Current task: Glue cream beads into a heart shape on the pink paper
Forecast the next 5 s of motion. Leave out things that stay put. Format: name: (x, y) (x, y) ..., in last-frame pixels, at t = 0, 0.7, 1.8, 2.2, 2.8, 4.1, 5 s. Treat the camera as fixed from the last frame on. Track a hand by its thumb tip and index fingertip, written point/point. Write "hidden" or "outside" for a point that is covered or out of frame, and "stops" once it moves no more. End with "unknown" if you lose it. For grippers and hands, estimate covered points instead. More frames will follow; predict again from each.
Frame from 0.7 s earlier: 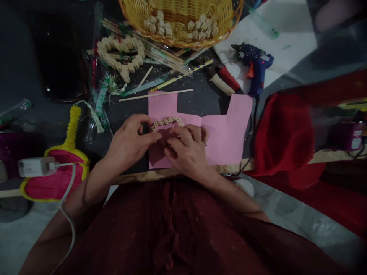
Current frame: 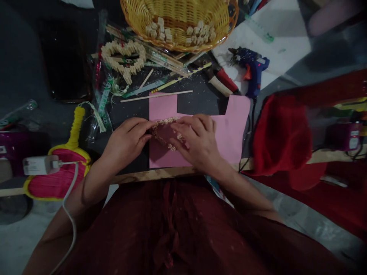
left hand: (150, 134)/(156, 125) (150, 132)/(156, 124) (147, 132)/(150, 132) (148, 133)/(150, 131) (147, 133)/(152, 129) (158, 138)/(164, 137) (158, 138)/(163, 139)
right hand: (170, 136)/(170, 127) (163, 124)/(160, 121) (158, 125)/(153, 123) (159, 129)/(152, 119) (160, 137)/(151, 121) (171, 146)/(171, 144) (170, 145)/(173, 146)

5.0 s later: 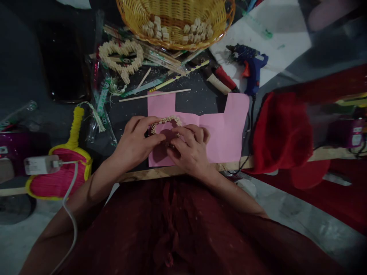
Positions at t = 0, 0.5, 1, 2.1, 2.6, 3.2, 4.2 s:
small cream bead: hidden hidden hidden (168, 151) (176, 151) (187, 150) (173, 148)
left hand: (157, 137)/(162, 138) (158, 137)/(162, 137) (155, 139)/(159, 127) (153, 143)/(149, 128) (158, 141)/(165, 136) (158, 138)/(159, 110) (159, 139)/(167, 139)
right hand: (169, 144)/(172, 144) (169, 146)/(169, 144) (179, 145)/(176, 136) (166, 160)/(169, 147) (168, 153)/(167, 149) (187, 153)/(186, 150) (174, 148)/(169, 145)

